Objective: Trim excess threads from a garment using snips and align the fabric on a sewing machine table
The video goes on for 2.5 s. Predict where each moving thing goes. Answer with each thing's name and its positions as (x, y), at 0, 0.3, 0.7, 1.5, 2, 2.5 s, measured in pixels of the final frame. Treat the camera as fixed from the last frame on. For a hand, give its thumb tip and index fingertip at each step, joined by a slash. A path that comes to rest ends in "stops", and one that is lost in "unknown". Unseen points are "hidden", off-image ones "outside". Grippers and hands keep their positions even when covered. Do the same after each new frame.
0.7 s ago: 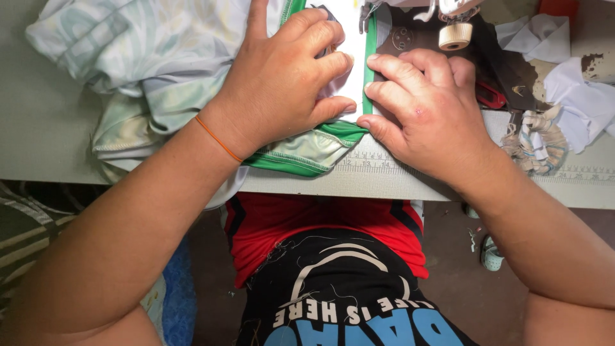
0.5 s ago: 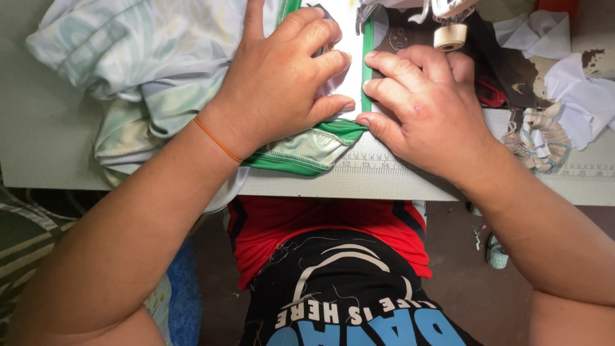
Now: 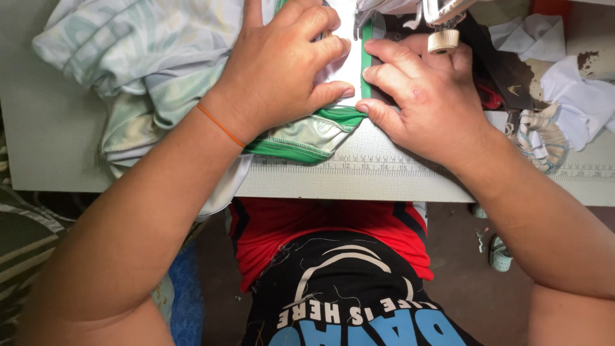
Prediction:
white patterned jersey with green trim: (195, 62) (194, 67) (191, 66) (185, 60) (179, 58) (163, 62)
left hand: (349, 97)/(339, 53) (356, 80)/(340, 81) (341, 91)/(342, 93) (338, 80)/(338, 77) (331, 65)/(325, 61) (307, 76)/(278, 60)
right hand: (356, 105)/(371, 79) (358, 102)/(370, 94) (358, 98)/(370, 95) (360, 80)/(368, 75) (362, 68)/(364, 60) (364, 68)/(367, 54)

